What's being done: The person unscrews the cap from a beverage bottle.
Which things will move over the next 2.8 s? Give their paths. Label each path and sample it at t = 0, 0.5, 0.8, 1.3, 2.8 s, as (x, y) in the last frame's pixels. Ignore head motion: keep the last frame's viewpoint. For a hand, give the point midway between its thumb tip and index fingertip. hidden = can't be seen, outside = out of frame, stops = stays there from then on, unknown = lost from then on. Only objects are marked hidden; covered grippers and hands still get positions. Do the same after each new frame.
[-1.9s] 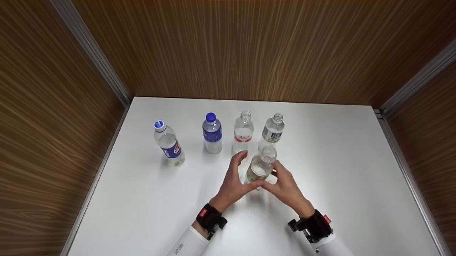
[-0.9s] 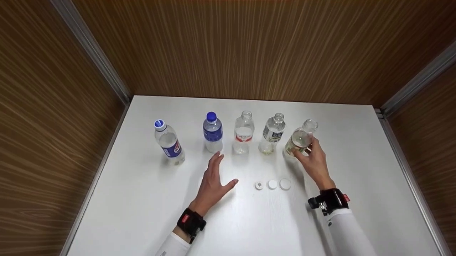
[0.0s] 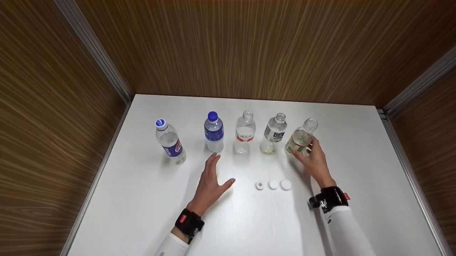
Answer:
water bottle with blue label: (214, 133) (214, 133) (214, 133) (213, 133) (224, 163)
solid blue bottle cap: (212, 115) (212, 115) (212, 115) (212, 116) (234, 150)
left hand: (230, 165) (222, 151) (215, 137) (219, 126) (231, 158)
right hand: (305, 142) (317, 146) (320, 150) (319, 153) (298, 153)

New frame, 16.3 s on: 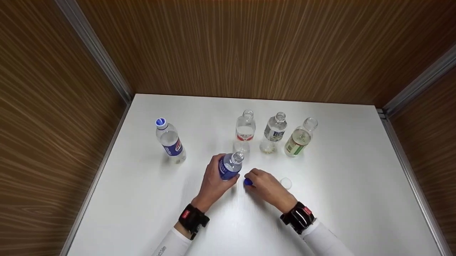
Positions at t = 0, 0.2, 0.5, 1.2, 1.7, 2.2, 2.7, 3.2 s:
water bottle with blue label: (229, 168) (229, 168) (229, 168) (228, 168) (223, 163) (213, 151) (212, 133) (216, 130)
left hand: (236, 164) (236, 164) (235, 164) (235, 164) (231, 158) (221, 143) (218, 126) (223, 123)
right hand: (250, 180) (249, 182) (250, 183) (250, 183) (256, 174) (281, 165) (287, 163) (289, 164)

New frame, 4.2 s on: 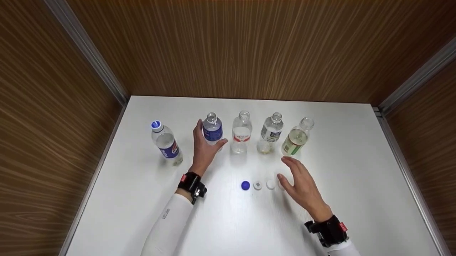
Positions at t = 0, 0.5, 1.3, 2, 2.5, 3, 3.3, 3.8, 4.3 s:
Pepsi bottle: (167, 145) (167, 145) (167, 145) (166, 145) (166, 142) (173, 145) (184, 153) (208, 162) (229, 173)
white and blue Pepsi cap: (156, 125) (156, 125) (156, 125) (157, 125) (158, 125) (169, 127) (186, 135) (217, 145) (249, 161)
left hand: (217, 127) (218, 133) (192, 140) (170, 134) (173, 135) (180, 139) (191, 146) (218, 156) (236, 168)
right hand: (284, 165) (284, 166) (281, 167) (277, 168) (276, 168) (276, 169) (276, 169) (274, 167) (267, 164)

